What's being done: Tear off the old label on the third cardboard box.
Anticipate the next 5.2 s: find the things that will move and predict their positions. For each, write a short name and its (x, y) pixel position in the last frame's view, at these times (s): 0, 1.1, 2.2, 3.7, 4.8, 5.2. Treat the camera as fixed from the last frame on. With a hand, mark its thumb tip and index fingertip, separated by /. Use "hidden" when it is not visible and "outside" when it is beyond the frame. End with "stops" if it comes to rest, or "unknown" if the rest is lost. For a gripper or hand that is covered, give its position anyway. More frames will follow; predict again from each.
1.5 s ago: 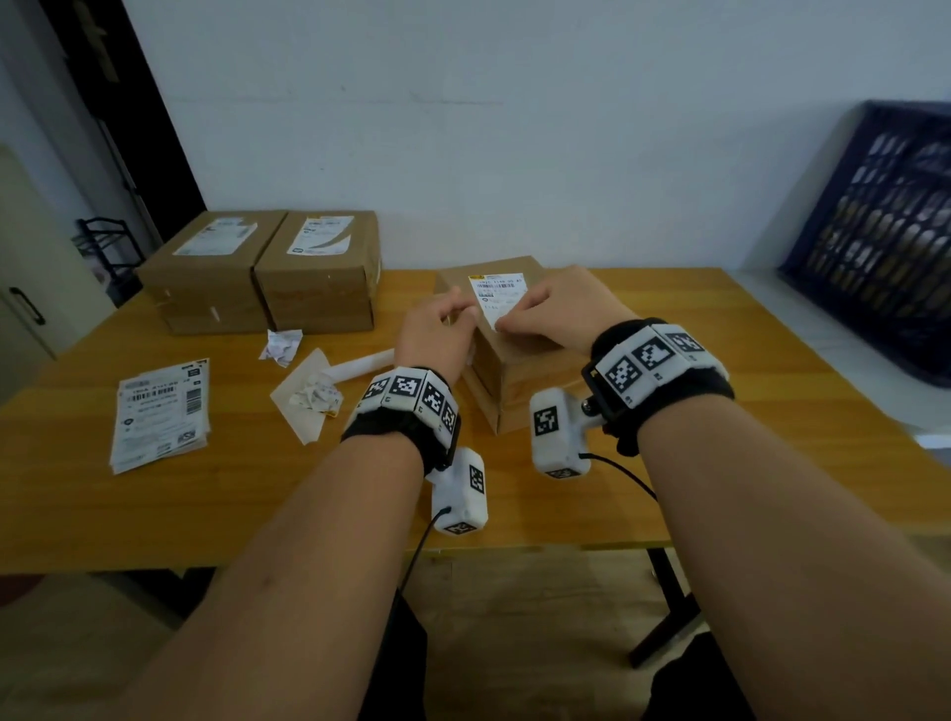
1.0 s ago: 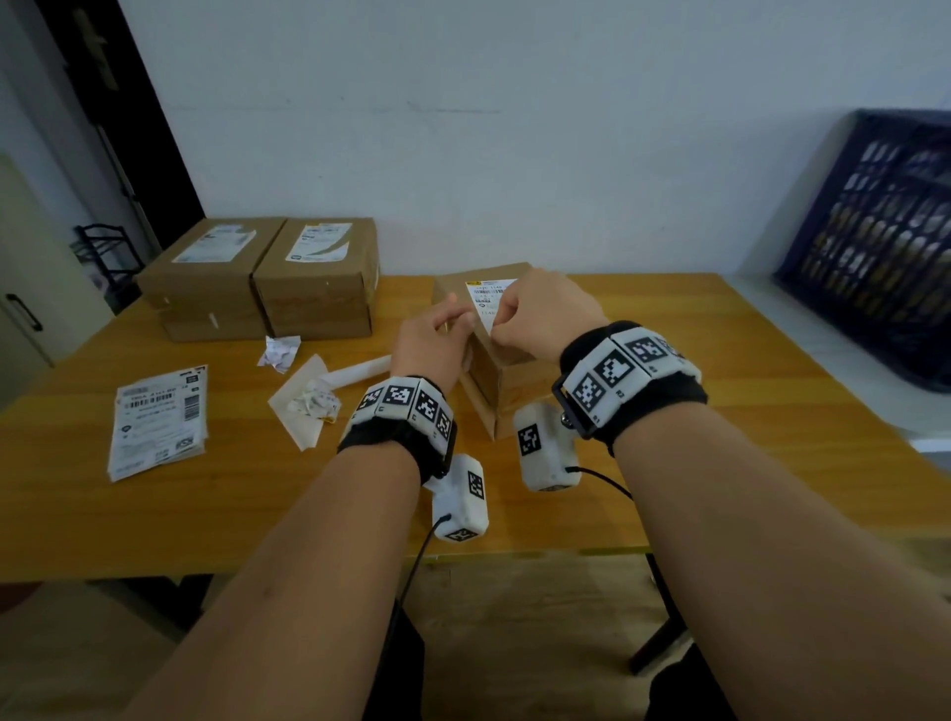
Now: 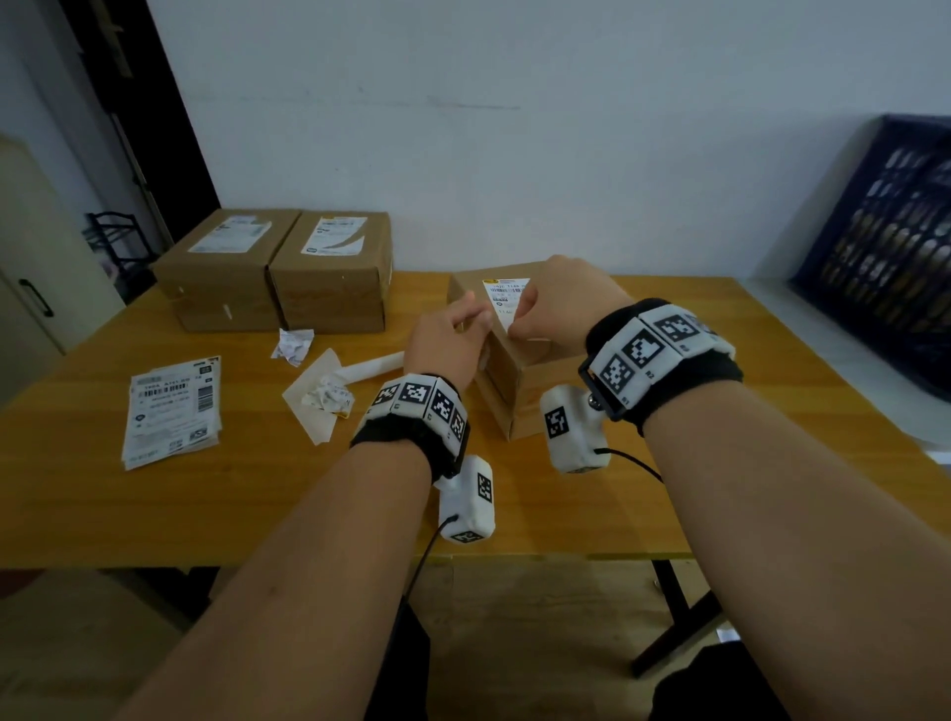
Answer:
brown cardboard box with torn label: (525, 357) (520, 354) (521, 355) (522, 351) (544, 340) (544, 340)
small white label scrap: hidden hidden hidden (541, 298) (425, 266) (326, 371)
left hand: (487, 308)/(490, 297) (488, 306)/(488, 294) (488, 306)/(487, 295) (489, 307)/(491, 298) (333, 312)/(354, 315) (282, 361)/(275, 373)
right hand: (515, 322)/(524, 328) (509, 323)/(521, 321) (505, 328)/(523, 328) (557, 276)/(548, 286) (441, 271)/(436, 280) (341, 367)/(336, 382)

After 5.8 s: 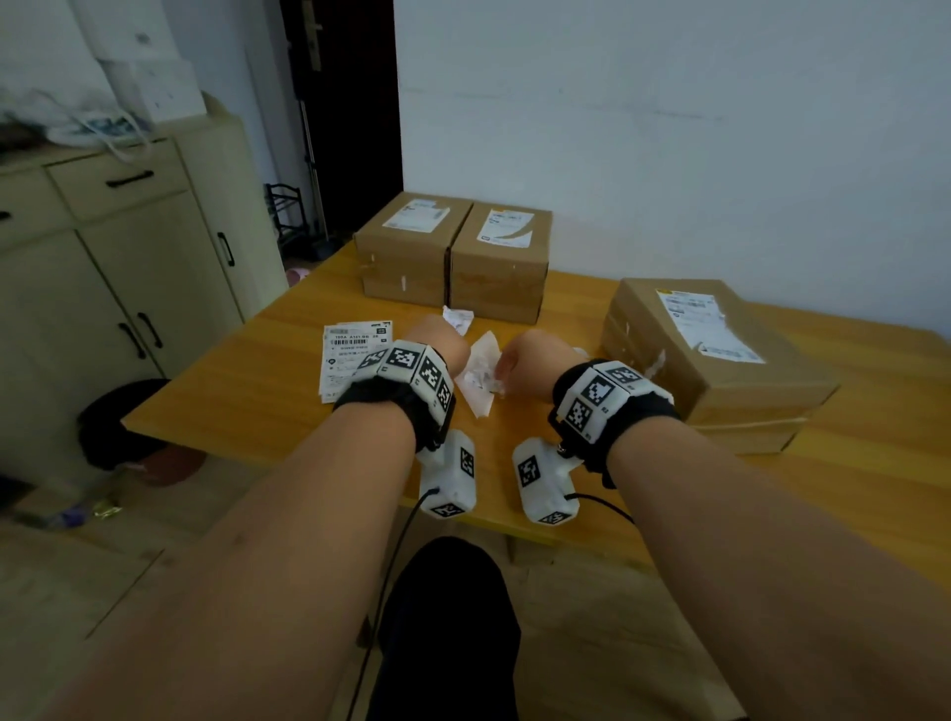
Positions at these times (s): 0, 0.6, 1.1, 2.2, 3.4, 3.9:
brown cardboard box with torn label: (710, 364) (710, 364) (710, 364) (713, 363) (716, 380) (736, 384)
right hand: (502, 376)/(502, 377) (516, 374)/(514, 380) (500, 402)/(499, 386) (734, 363)/(729, 346) (722, 340)/(761, 346) (750, 332)/(755, 352)

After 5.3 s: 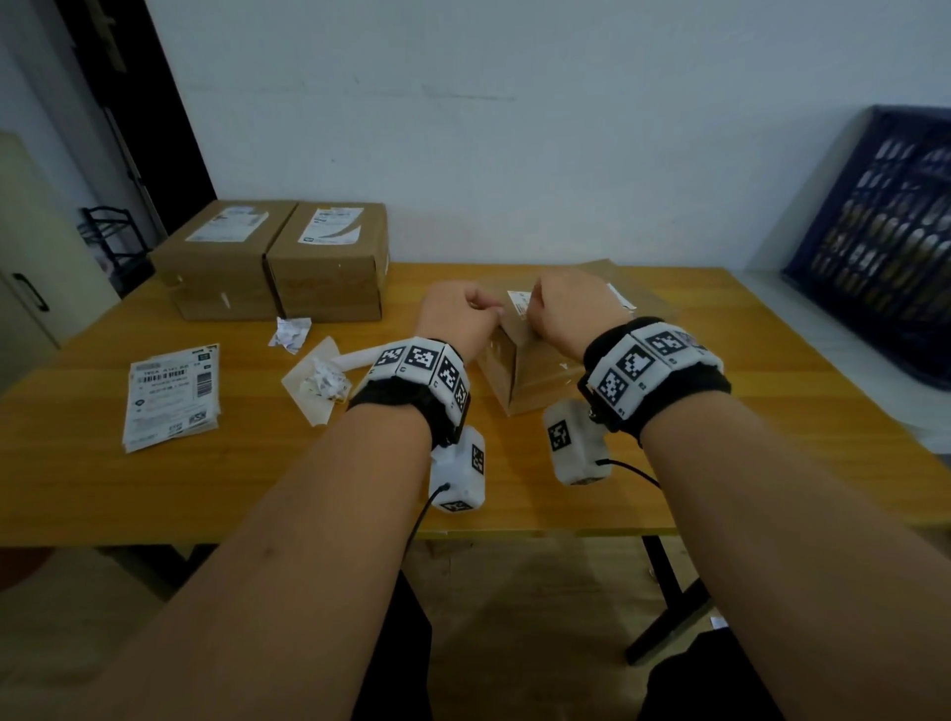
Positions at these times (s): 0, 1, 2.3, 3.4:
brown cardboard box with torn label: (550, 345) (550, 345) (557, 340) (577, 332)
thin torn label strip: hidden hidden (543, 295) (589, 303)
left hand: (502, 307)/(508, 308) (495, 308)/(507, 309) (522, 308)/(508, 296) (546, 299)/(546, 296)
right hand: (541, 297)/(543, 314) (548, 286)/(543, 297) (561, 287)/(563, 301) (598, 282)/(590, 295)

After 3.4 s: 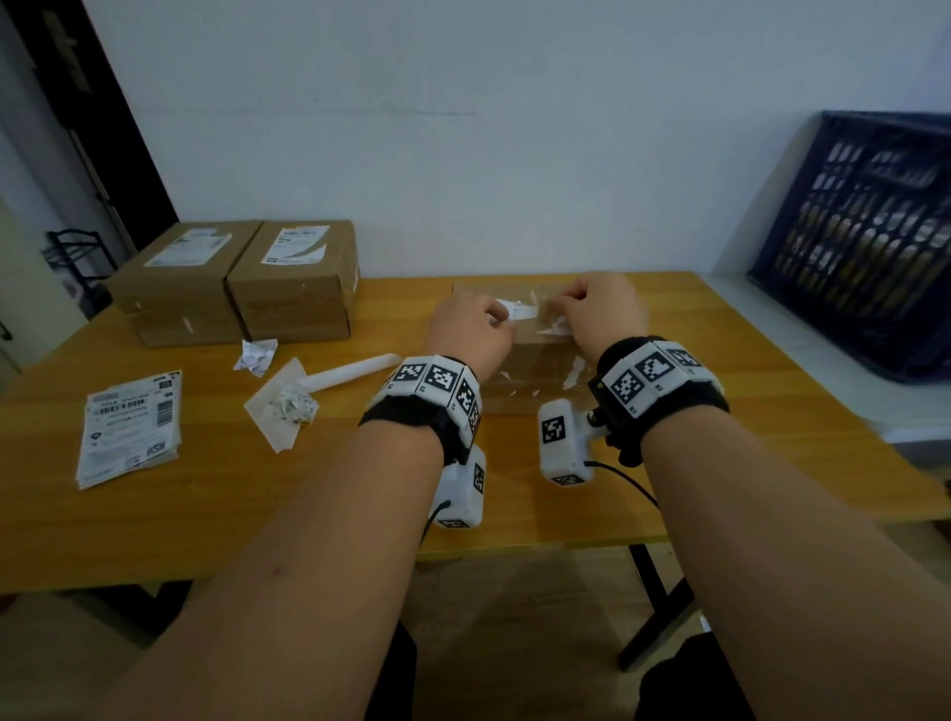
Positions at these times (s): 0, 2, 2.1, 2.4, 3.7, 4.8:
brown cardboard box with torn label: (541, 345) (539, 350) (539, 350) (539, 350) (516, 357) (512, 375)
thin torn label strip: (553, 315) (274, 382) (272, 395) (278, 405) hidden hidden
left hand: (509, 313)/(509, 310) (229, 387)/(240, 391) (229, 390)/(239, 395) (233, 395)/(243, 396) (420, 318)/(435, 303) (449, 326)/(446, 317)
right hand: (560, 294)/(553, 307) (306, 371)/(281, 380) (304, 378)/(281, 390) (291, 397)/(303, 405) (503, 322)/(495, 322) (489, 318)/(503, 334)

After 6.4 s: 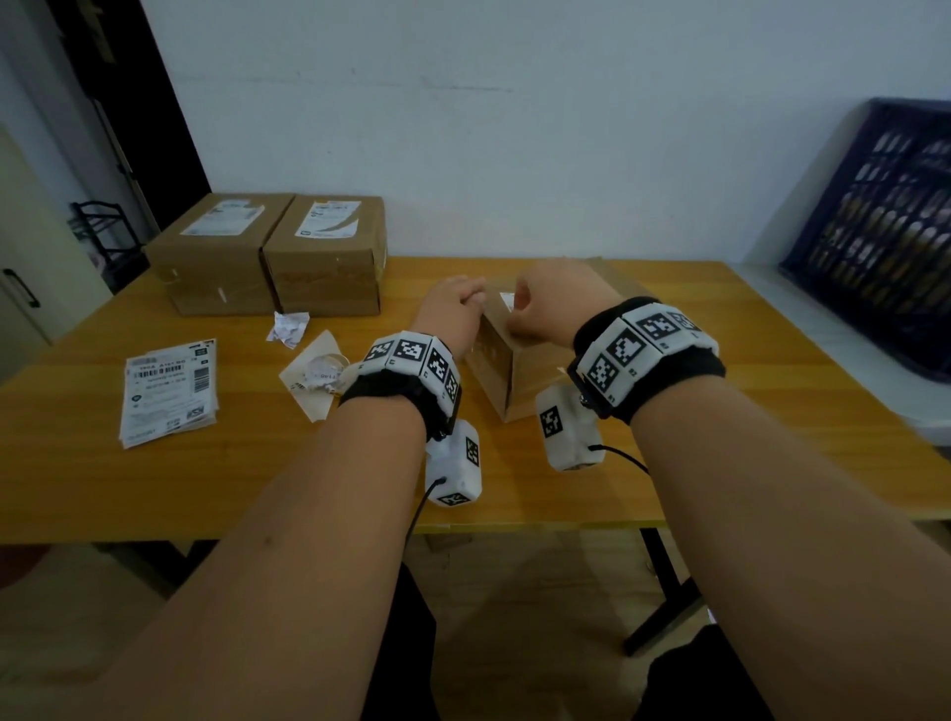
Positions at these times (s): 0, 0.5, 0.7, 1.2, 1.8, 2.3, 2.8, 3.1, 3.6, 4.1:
brown cardboard box with torn label: (542, 348) (542, 349) (544, 349) (541, 339) (551, 333) (566, 336) (586, 329) (576, 335) (562, 336) (579, 333)
torn label strip with brown cardboard backing: hidden hidden hidden (528, 290) (561, 273) (586, 270) (669, 235) (620, 251) (573, 279) (611, 264)
left hand: (478, 293)/(486, 281) (478, 291)/(484, 280) (478, 294)/(484, 281) (477, 293)/(483, 279) (478, 291)/(484, 276) (539, 288)/(514, 276) (589, 305)/(540, 302) (536, 304)/(529, 295) (527, 296)/(530, 300) (534, 300)/(548, 299)
right hand: (518, 312)/(523, 320) (526, 291)/(521, 302) (522, 302)/(512, 307) (551, 268)/(545, 275) (592, 247)/(580, 246) (618, 260)/(610, 257) (698, 221)/(689, 218) (635, 240)/(632, 239) (563, 272)/(570, 286) (623, 252)/(622, 254)

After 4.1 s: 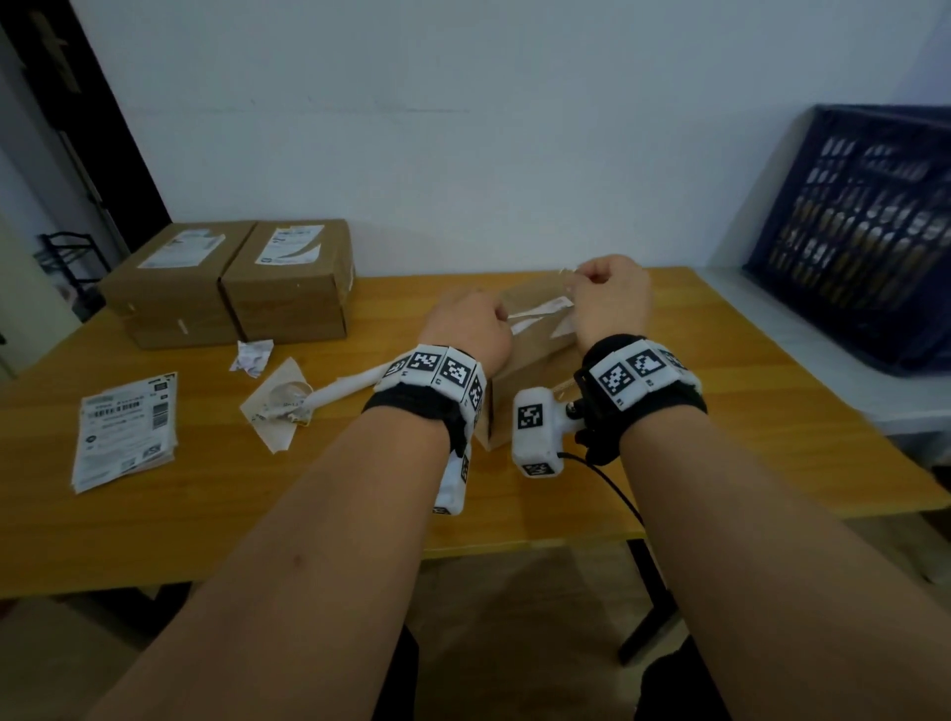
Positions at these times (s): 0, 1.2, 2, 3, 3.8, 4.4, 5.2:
torn label strip with brown cardboard backing: (566, 279) (285, 394) hidden hidden hidden hidden hidden
left hand: (492, 319)/(507, 317) (235, 390)/(239, 390) (289, 345)/(295, 351) (499, 327)/(492, 330) (497, 327)/(492, 334) (499, 328)/(492, 339) (499, 327)/(495, 344)
right hand: (577, 268)/(576, 269) (306, 382)/(286, 392) (401, 312)/(375, 307) (538, 325)/(533, 330) (497, 337)/(522, 342) (507, 342)/(528, 342) (527, 330)/(528, 332)

